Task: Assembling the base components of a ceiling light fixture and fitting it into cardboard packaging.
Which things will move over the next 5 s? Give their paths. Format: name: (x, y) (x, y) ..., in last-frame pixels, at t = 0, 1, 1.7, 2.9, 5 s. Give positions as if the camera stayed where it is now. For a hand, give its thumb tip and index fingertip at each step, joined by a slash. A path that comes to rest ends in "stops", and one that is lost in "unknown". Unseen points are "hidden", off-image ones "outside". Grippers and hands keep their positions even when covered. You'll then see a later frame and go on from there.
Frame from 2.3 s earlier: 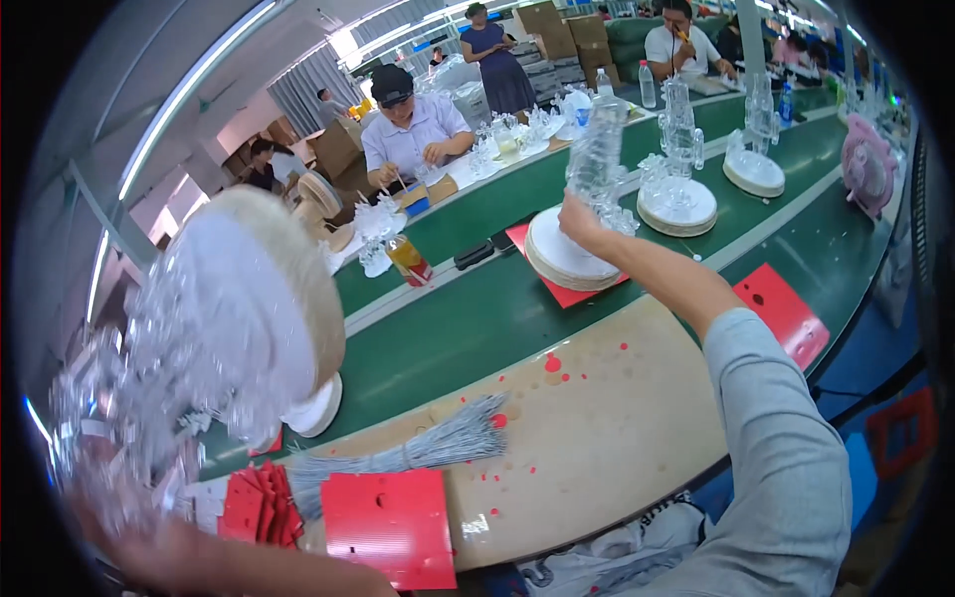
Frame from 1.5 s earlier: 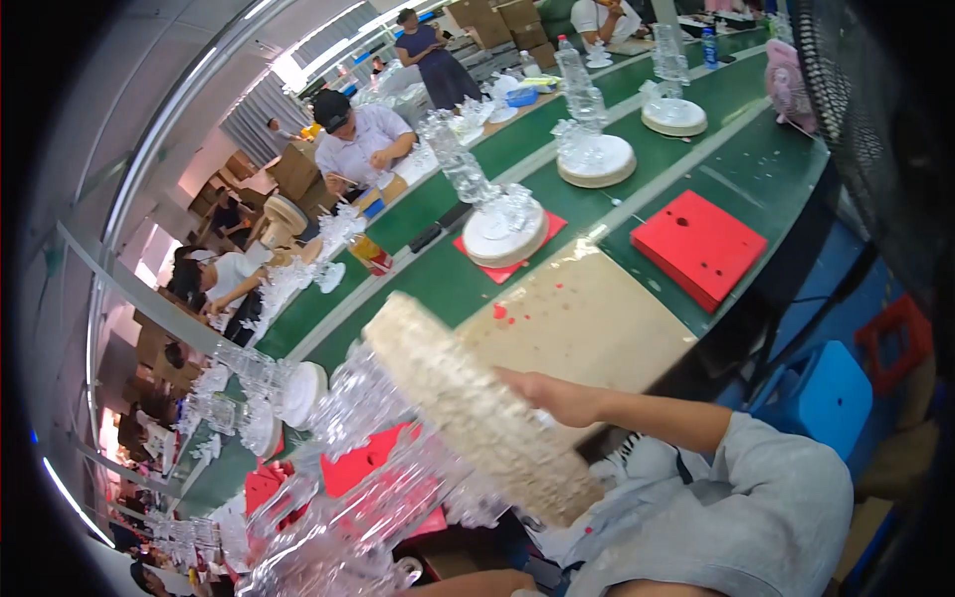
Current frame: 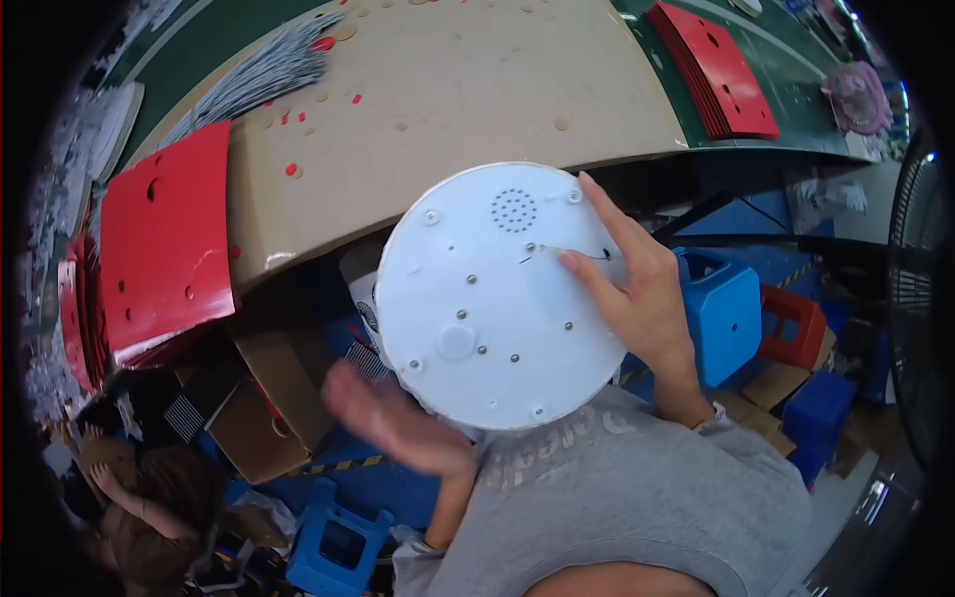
light fixture with round white base and clear ornament: (500, 296) (463, 310) (503, 299) (477, 319) (331, 338)
left hand: (382, 404)/(363, 358) (457, 410)/(466, 362) (498, 432)/(466, 431) (449, 437)/(453, 446) (353, 417)/(342, 375)
right hand: (569, 258)/(584, 181) (584, 389)/(575, 385) (515, 437)/(499, 428) (540, 338)/(515, 286) (376, 339)/(373, 339)

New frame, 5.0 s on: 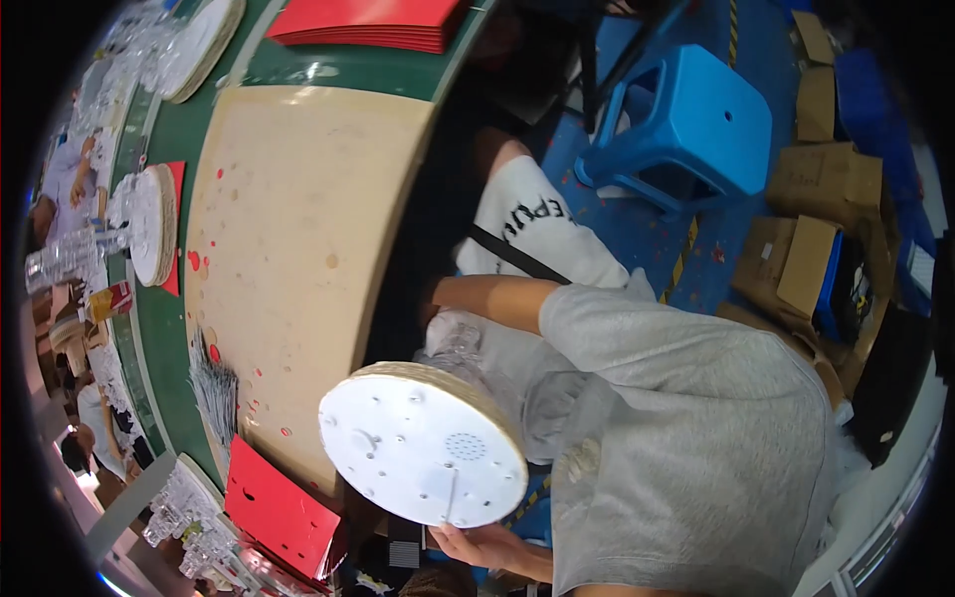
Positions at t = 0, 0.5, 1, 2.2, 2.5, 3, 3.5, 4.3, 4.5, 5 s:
light fixture with round white base and clear ornament: (428, 440) (513, 421) (520, 448) (465, 433) (470, 426) (472, 414) (450, 461) (417, 426) (421, 432) (429, 436)
red and brown cardboard sheet with holes: (370, 12) (370, 12) (370, 12) outside outside outside (433, 292) (473, 449) (475, 450) (465, 457)
left hand: (446, 512)/(428, 485) (486, 515)/(477, 501) (526, 538)/(524, 527) (498, 514)/(510, 505) (502, 516)/(515, 507) (505, 500)/(527, 505) (496, 504)/(519, 505) (510, 550)/(493, 508) (478, 511)/(437, 489) (455, 505)/(385, 482)
right hand: (474, 394)/(473, 394) (472, 335)/(473, 345) (463, 330)/(475, 321) (403, 17)/outside outside outside (570, 124)/(540, 127) (553, 370)/(493, 322) (559, 379)/(499, 330) (578, 391)/(507, 330)

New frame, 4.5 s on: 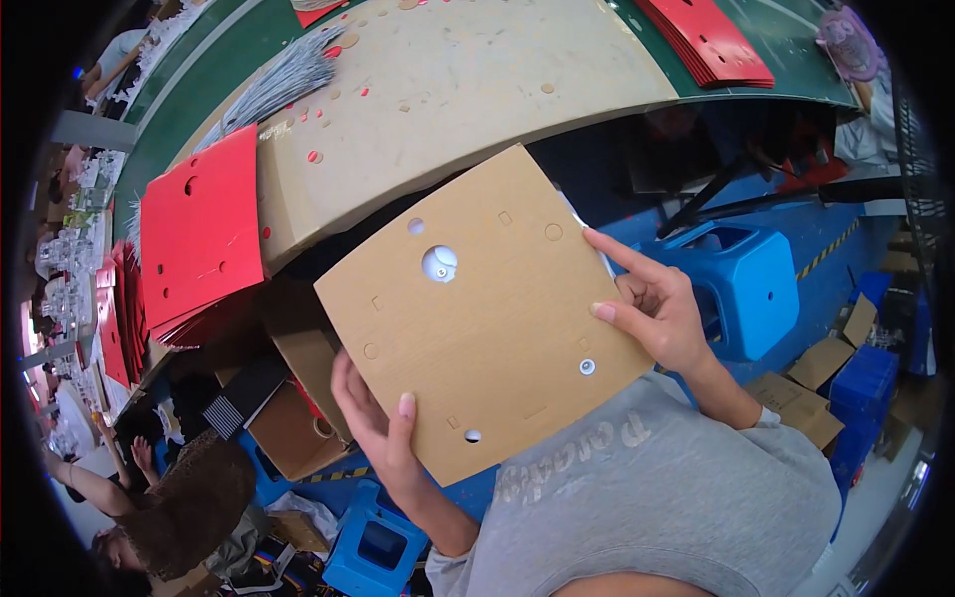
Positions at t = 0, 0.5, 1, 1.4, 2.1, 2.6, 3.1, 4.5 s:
light fixture with round white base and clear ornament: (439, 264) (448, 270) (461, 271) (461, 270) (463, 266) (447, 251) stops
left hand: (409, 394)/(369, 350) (405, 361)/(335, 294) (416, 358)/(362, 295) (414, 353)/(361, 290) (517, 451)/(461, 348) (509, 435)/(440, 322) (440, 436)/(424, 327) (538, 416)/(512, 304)
right hand: (600, 309)/(588, 234) (610, 328)/(597, 237) (591, 287)/(576, 195) (566, 322)/(532, 206) (572, 308)/(543, 206) (606, 388)/(574, 307) (606, 383)/(585, 328) (623, 361)/(646, 338)

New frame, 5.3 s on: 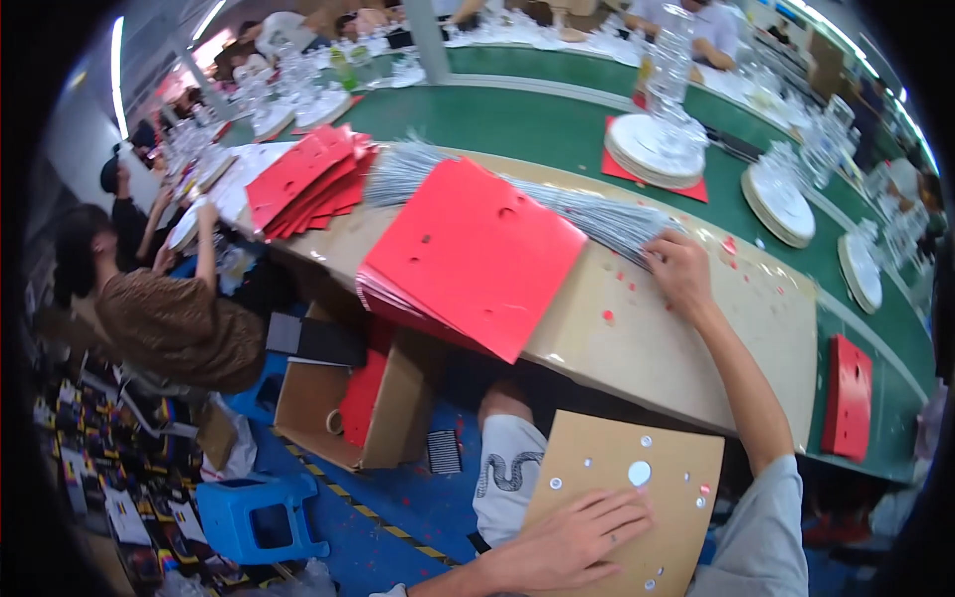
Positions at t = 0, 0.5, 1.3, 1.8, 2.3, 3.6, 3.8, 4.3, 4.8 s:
thin gray twist tie: hidden hidden hidden (671, 250) (846, 360) (793, 546) (792, 547) (784, 563) (787, 555)
right hand: (645, 256)/(644, 247) (641, 230)/(638, 230) (638, 241)/(641, 240) (685, 241)/(682, 243) (872, 401)/(869, 391) (685, 589)/(681, 567) (684, 592)/(677, 564) (669, 593)/(668, 562) (670, 588)/(669, 560)

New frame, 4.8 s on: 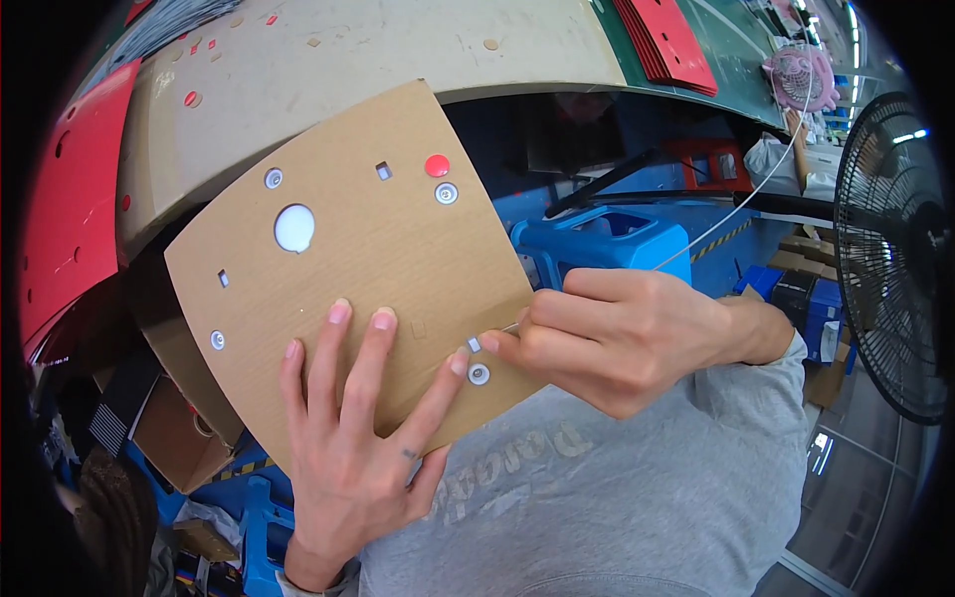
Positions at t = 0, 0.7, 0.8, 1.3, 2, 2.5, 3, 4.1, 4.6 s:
red and brown cardboard sheet with holes: (351, 281) (343, 279) (343, 278) (337, 289) (341, 277) (354, 273) (369, 259) (369, 286) (369, 284)
thin gray twist tie: (713, 228) (665, 210) (663, 213) (654, 237) (679, 214) (679, 218) (651, 221) (563, 278) (558, 284)
left hand: (431, 446)/(454, 370) (431, 444)/(451, 369) (431, 444)/(449, 370) (430, 456)/(440, 395) (465, 457)/(412, 371) (447, 390)/(449, 367) (411, 420)/(393, 418) (343, 432)/(231, 317) (354, 435)/(218, 322)
right hand: (547, 357)/(501, 326) (549, 354)/(503, 323) (550, 358)/(502, 326) (544, 367)/(499, 350) (541, 357)/(524, 336) (528, 411)/(491, 333) (551, 389)/(506, 300) (457, 406)/(398, 402) (472, 427)/(407, 396)

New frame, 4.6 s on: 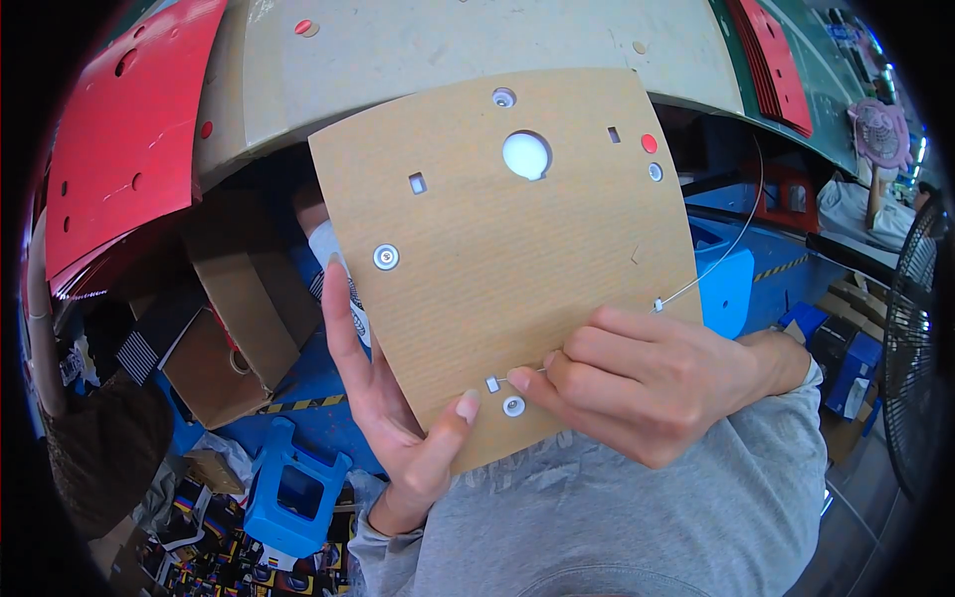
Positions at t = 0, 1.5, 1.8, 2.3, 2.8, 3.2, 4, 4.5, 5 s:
red and brown cardboard sheet with holes: (507, 257) (515, 256) (524, 260) (530, 238) (516, 234) (533, 244) (542, 257) (524, 278) (536, 303)
thin gray twist tie: (679, 293) (680, 304) (688, 306) (676, 290) (659, 289) (679, 302) (697, 313) (673, 327) (647, 364)
left hand: (467, 401)/(323, 267) (469, 411)/(333, 258) (464, 417)/(340, 253) (485, 418)/(345, 268) (464, 412)/(339, 284) (454, 397)/(447, 369) (476, 396)/(482, 408) (448, 337)/(415, 279) (515, 437)/(465, 339)
right hand: (572, 405)/(529, 369) (562, 413)/(530, 388) (572, 401)/(542, 374) (566, 402)/(561, 383) (525, 401)/(519, 383) (549, 390)/(520, 379) (567, 423)/(535, 379) (548, 455)/(504, 410) (770, 272)/(736, 209)

